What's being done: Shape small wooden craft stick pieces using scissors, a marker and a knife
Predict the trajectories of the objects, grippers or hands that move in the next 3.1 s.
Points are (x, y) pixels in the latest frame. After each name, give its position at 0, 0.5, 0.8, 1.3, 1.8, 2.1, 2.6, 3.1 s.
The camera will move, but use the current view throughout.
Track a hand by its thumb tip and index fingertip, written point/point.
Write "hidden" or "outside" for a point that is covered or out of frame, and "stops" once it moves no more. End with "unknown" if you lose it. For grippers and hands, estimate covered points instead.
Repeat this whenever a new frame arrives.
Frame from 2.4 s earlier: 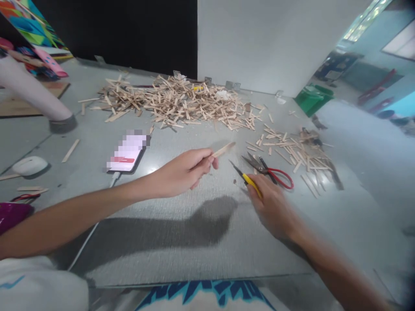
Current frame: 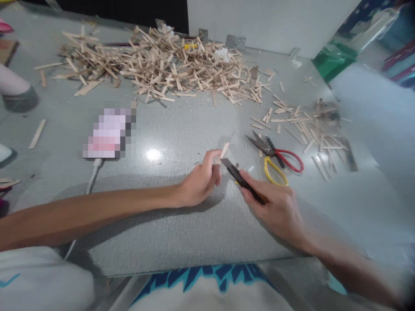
yellow utility knife: (246, 184) (249, 189) (253, 188) (257, 182) (261, 183) (262, 182) (262, 181) (256, 176)
left hand: (221, 169)/(223, 158) (221, 166)/(223, 156) (220, 163)/(222, 154) (220, 156)/(215, 169) (218, 157)/(217, 168) (214, 162)/(217, 169) (214, 151)/(222, 160) (219, 156)/(219, 163)
right hand: (245, 189)/(237, 171) (242, 186)/(236, 171) (244, 185)/(236, 170) (247, 179)/(240, 164) (247, 178)/(242, 162) stops

